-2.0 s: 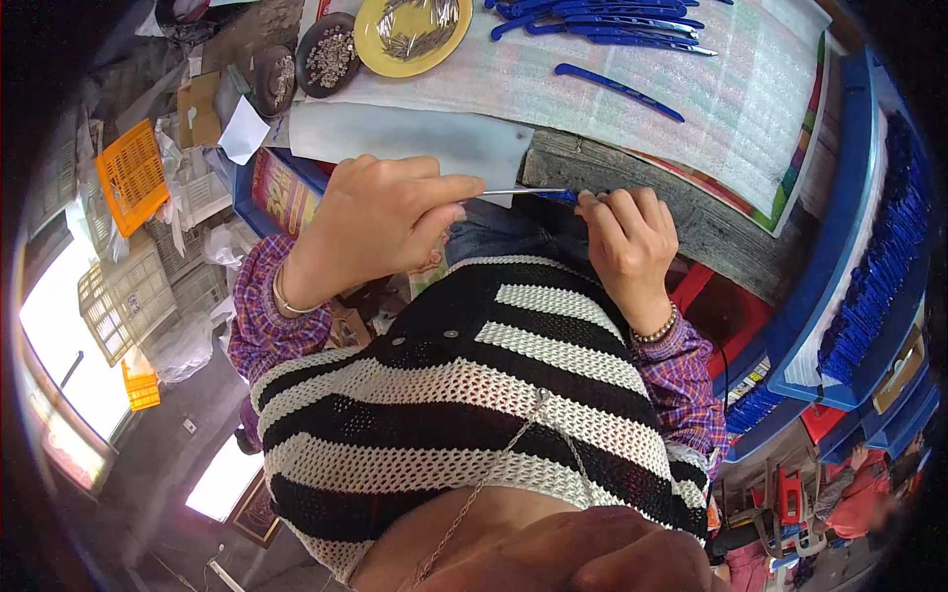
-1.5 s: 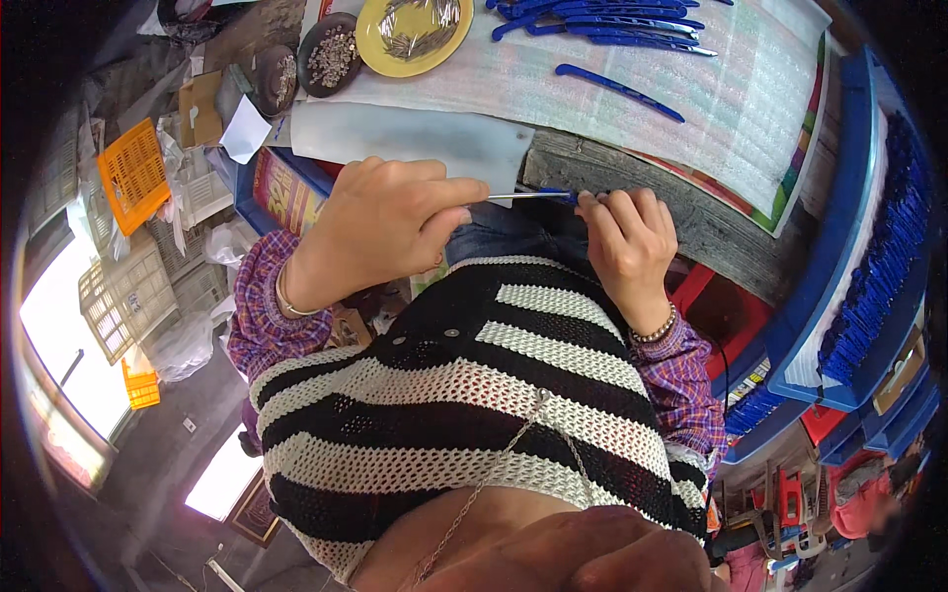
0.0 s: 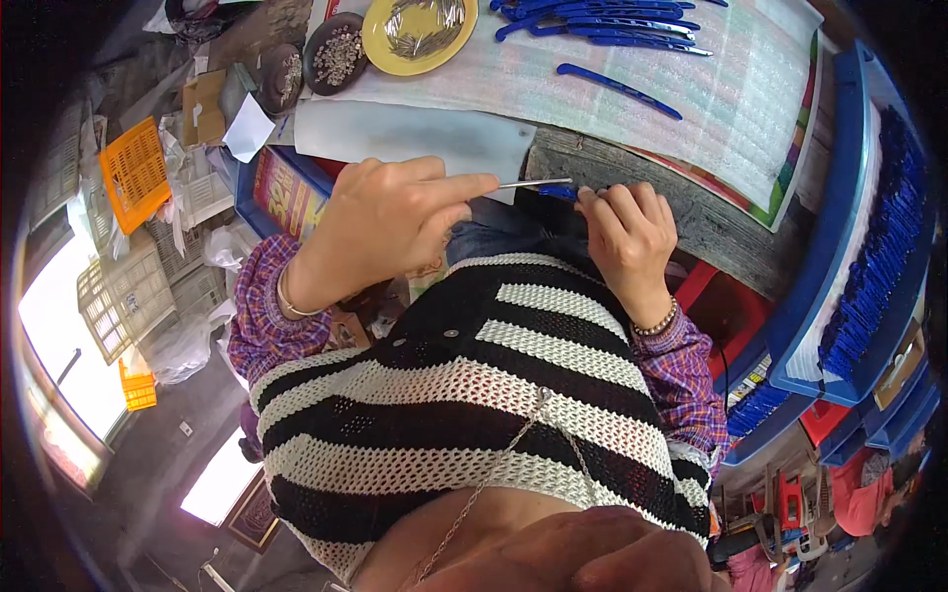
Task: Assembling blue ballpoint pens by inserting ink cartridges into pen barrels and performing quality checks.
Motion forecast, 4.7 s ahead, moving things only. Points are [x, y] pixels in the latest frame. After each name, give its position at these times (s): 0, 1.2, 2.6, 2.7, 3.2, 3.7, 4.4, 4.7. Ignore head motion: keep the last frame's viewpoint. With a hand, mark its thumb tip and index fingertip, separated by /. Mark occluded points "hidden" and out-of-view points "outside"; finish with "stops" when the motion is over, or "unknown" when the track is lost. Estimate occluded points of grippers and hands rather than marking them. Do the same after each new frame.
red-handled screwdriver: [481, 189] [485, 188] [486, 210] [485, 210] [476, 207] [497, 168] [530, 161] [533, 160]
blue plastic pen barrel: [581, 195] [594, 178] [582, 198] [583, 200] [599, 201] [606, 190] [592, 193] [587, 197]
left hand: [455, 207]/[488, 183] [460, 203]/[485, 179] [455, 230]/[484, 203] [458, 229]/[486, 204] [445, 226]/[467, 200] [528, 196]/[528, 181] [571, 182]/[567, 177] [564, 181]/[570, 176]
right hand: [584, 201]/[590, 199] [593, 186]/[614, 196] [569, 214]/[591, 230] [570, 212]/[591, 227] [595, 213]/[605, 203] [600, 201]/[602, 177] [590, 203]/[598, 178] [582, 208]/[591, 183]

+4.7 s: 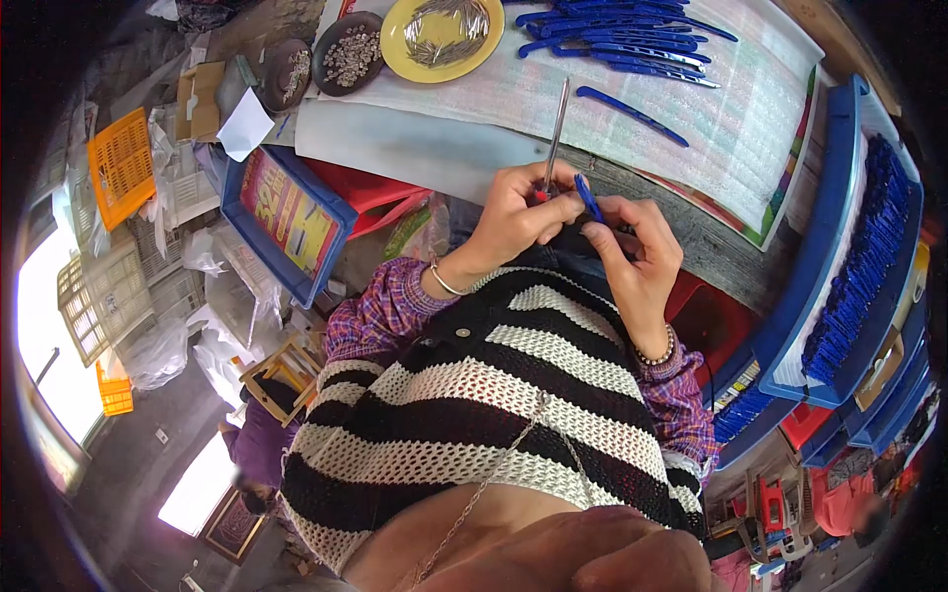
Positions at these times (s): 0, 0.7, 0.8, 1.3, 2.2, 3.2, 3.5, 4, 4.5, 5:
red-handled screwdriver: [547, 178] [558, 196] [554, 192] [557, 183] [555, 173] [562, 183] [559, 183] [558, 175] stops
blue plastic pen barrel: [597, 216] [574, 245] [577, 239] [605, 219] [604, 220] [603, 230] [599, 231] [607, 207] stops
left hand: [576, 200]/[580, 195] [570, 227]/[569, 238] [573, 224]/[572, 236] [586, 210]/[590, 213] [586, 204]/[591, 201] [577, 226]/[587, 219] [579, 227]/[587, 224] [590, 200]/[591, 197] [594, 202]/[593, 195] [587, 200]/[587, 190]
right hand: [591, 227]/[601, 203] [592, 247]/[594, 235] [594, 242]/[596, 229] [598, 232]/[608, 209] [598, 229]/[610, 208] [598, 237]/[610, 220] [599, 235]/[610, 220] [605, 220]/[608, 196] [608, 218]/[611, 193] [601, 222]/[609, 198]

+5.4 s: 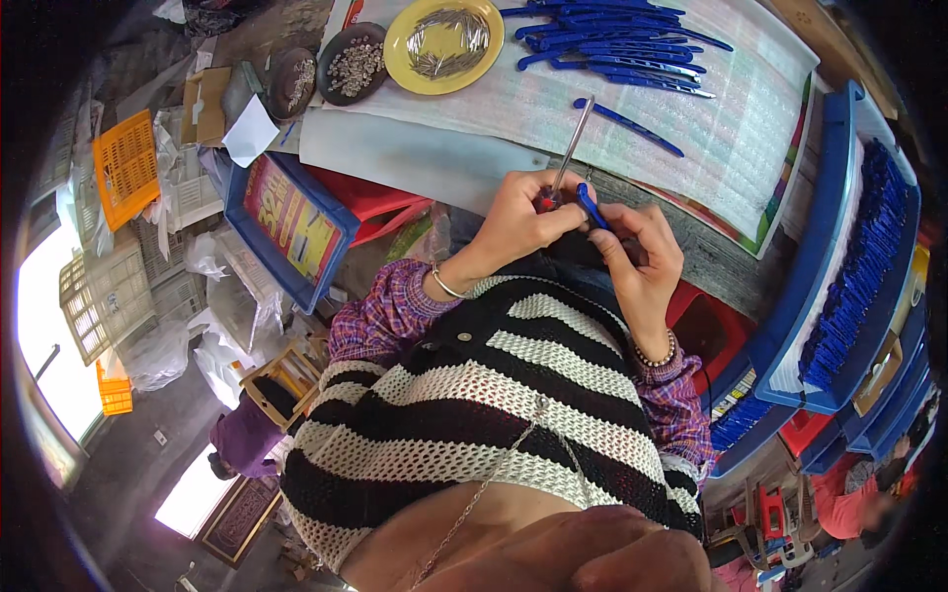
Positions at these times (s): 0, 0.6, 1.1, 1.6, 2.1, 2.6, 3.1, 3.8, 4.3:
red-handled screwdriver: [557, 182] [551, 182] [553, 214] [546, 183] [543, 222] [544, 180] [559, 242] [560, 225] [557, 198]
right hand: [597, 232]/[606, 210] [594, 234]/[601, 210] [595, 226]/[596, 205] [593, 232]/[603, 210] [592, 227]/[592, 206] [600, 222]/[605, 203] [597, 219]/[594, 204] [601, 217]/[598, 203] [607, 215]/[604, 201]

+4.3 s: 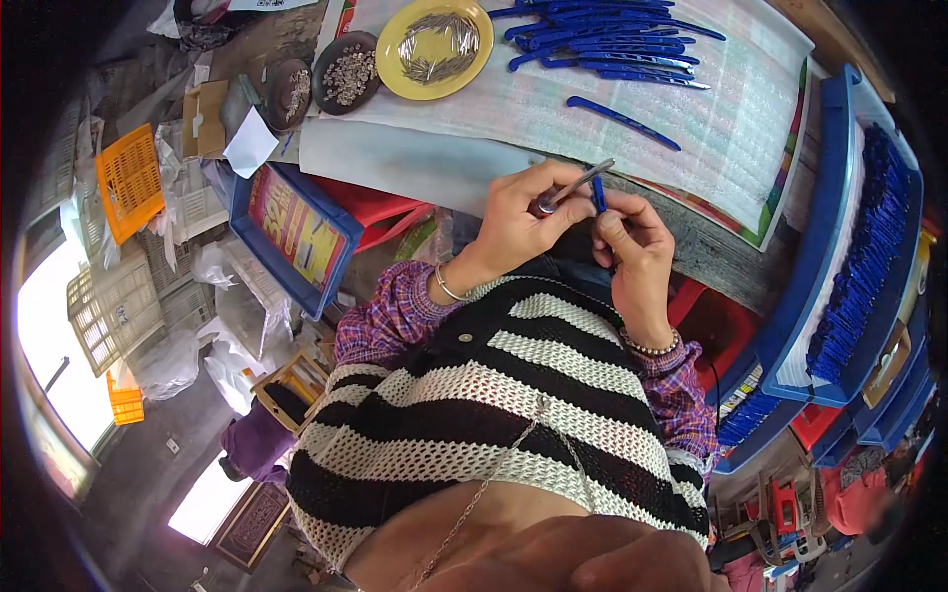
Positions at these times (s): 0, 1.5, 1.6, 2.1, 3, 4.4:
red-handled screwdriver: [554, 198] [554, 180] [554, 179] [559, 184] [557, 176] [550, 166]
left hand: [588, 204]/[580, 187] [592, 199]/[593, 194] [594, 197]/[593, 195] [581, 203]/[589, 210] [592, 200]/[597, 190] [587, 215]/[589, 182]

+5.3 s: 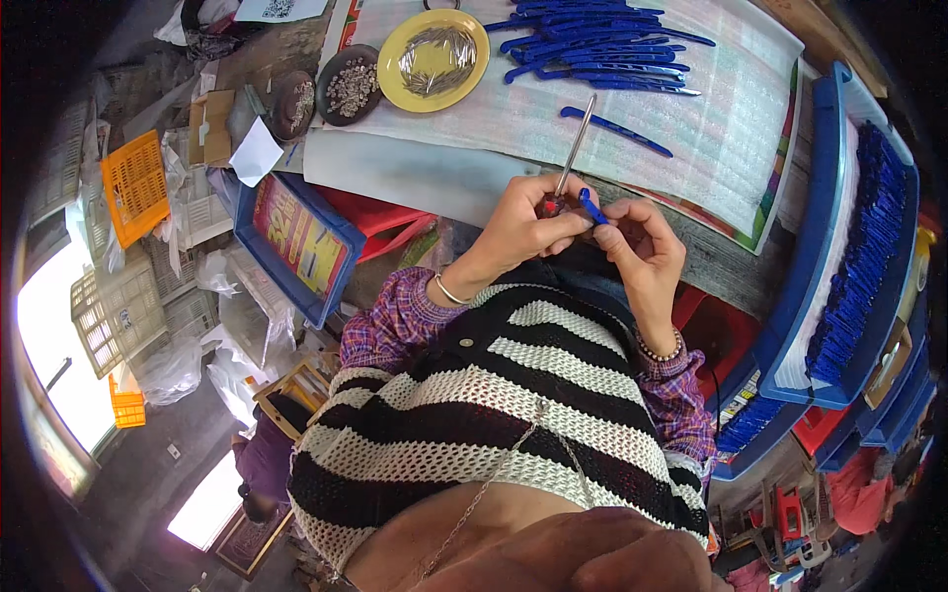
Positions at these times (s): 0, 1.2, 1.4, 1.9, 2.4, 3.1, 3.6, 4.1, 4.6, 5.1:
red-handled screwdriver: [558, 191] [558, 189] [555, 187] [539, 230] [543, 235] [545, 240] [551, 247] [549, 248] [496, 256] [492, 225]
blue plastic pen barrel: [601, 222] [601, 219] [614, 218] [641, 214] [634, 217] [633, 216] [638, 217] [639, 217] [603, 230] [587, 220]
left hand: [586, 220]/[591, 211] [584, 218]/[589, 206] [579, 217]/[582, 197] [524, 253]/[543, 222] [526, 257]/[548, 225] [534, 263]/[551, 230] [544, 268]/[562, 232] [543, 268]/[561, 234] [485, 271]/[505, 248] [467, 245]/[490, 219]
right hand: [600, 228]/[609, 208] [605, 226]/[606, 207] [610, 227]/[615, 206] [638, 218]/[650, 209] [629, 221]/[642, 213] [628, 220]/[642, 213] [633, 222]/[645, 214] [635, 223]/[647, 217] [607, 240]/[614, 229] [599, 232]/[599, 218]

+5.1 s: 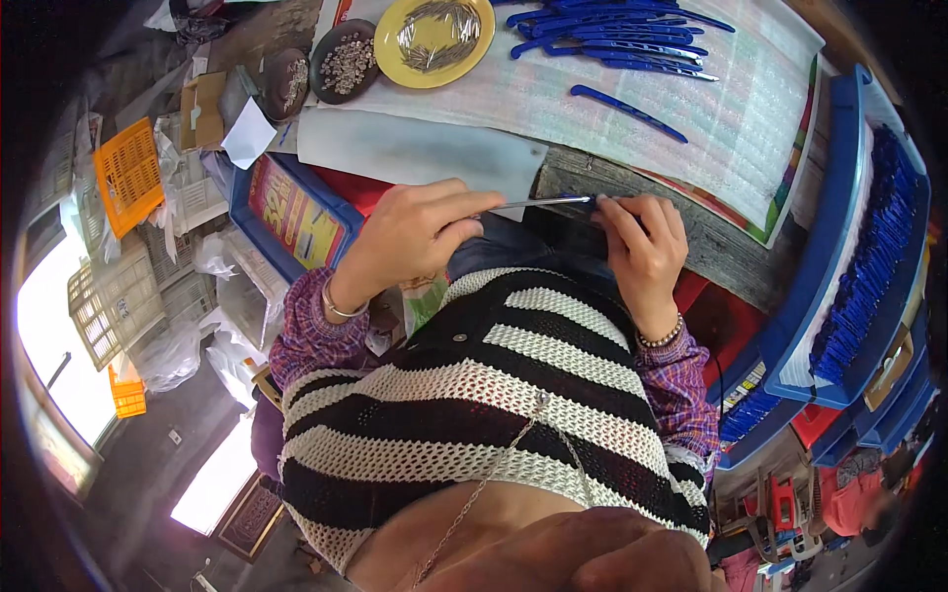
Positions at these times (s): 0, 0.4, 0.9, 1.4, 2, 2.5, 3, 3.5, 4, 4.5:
red-handled screwdriver: [495, 207] [499, 199] [502, 186] [503, 180] [508, 180] [511, 185] [502, 199] [565, 131] [631, 132] [644, 134]
blue plastic pen barrel: [595, 203] [597, 206] [593, 208] [592, 207] [592, 207] [591, 207] [594, 204] [653, 208] [662, 214] [672, 229]
left hand: [468, 228]/[493, 201] [469, 219]/[502, 193] [480, 201]/[516, 180] [472, 193]/[511, 181] [482, 194]/[518, 178] [479, 208]/[529, 187] [478, 227]/[520, 192] [556, 148]/[571, 127] [623, 136]/[636, 121] [635, 138]/[643, 124]
right hand: [607, 216]/[608, 202] [605, 217]/[609, 202] [603, 214]/[610, 206] [601, 215]/[607, 207] [601, 216]/[606, 206] [601, 216]/[604, 207] [604, 214]/[606, 207] [653, 207]/[640, 191] [662, 216]/[653, 198] [672, 231]/[672, 216]

